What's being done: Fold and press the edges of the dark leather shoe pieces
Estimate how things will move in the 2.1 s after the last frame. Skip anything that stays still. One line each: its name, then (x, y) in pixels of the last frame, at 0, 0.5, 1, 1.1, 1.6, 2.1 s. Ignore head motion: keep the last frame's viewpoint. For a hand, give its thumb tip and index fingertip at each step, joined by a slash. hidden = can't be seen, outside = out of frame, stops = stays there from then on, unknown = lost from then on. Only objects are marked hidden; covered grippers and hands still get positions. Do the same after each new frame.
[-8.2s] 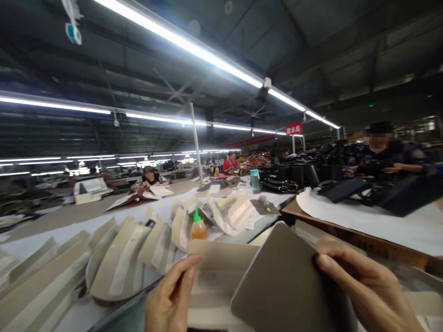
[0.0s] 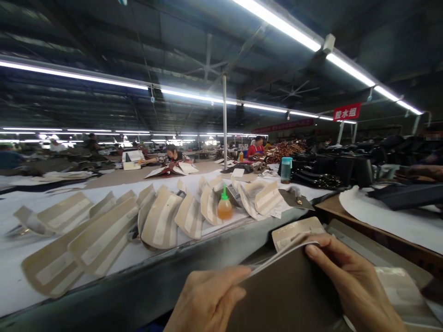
dark leather panel: (287, 295) (289, 296) (299, 305) (294, 304) (276, 293) (272, 297)
beige backing panel: (284, 251) (288, 251) (293, 258) (286, 258) (273, 250) (263, 249)
left hand: (232, 287)/(248, 273) (249, 273)/(258, 281) (270, 275)/(275, 291) (265, 267)/(270, 286) (253, 263)/(261, 270) (244, 262)/(245, 282)
right hand: (306, 245)/(306, 252) (306, 251)/(306, 258) (307, 262)/(303, 272) (303, 272)/(286, 266) (298, 272)/(279, 256) (313, 293)/(299, 250)

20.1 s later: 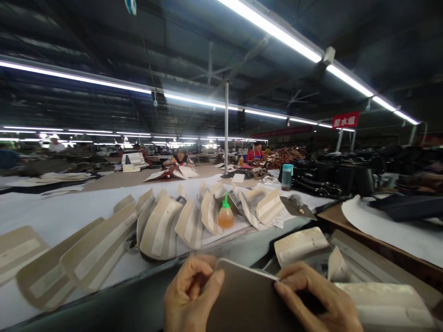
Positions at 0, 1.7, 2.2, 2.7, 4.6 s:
beige backing panel: (248, 267) hidden (274, 254) (269, 265) (283, 289)
dark leather panel: (249, 302) hidden (269, 300) (271, 304) (296, 322)

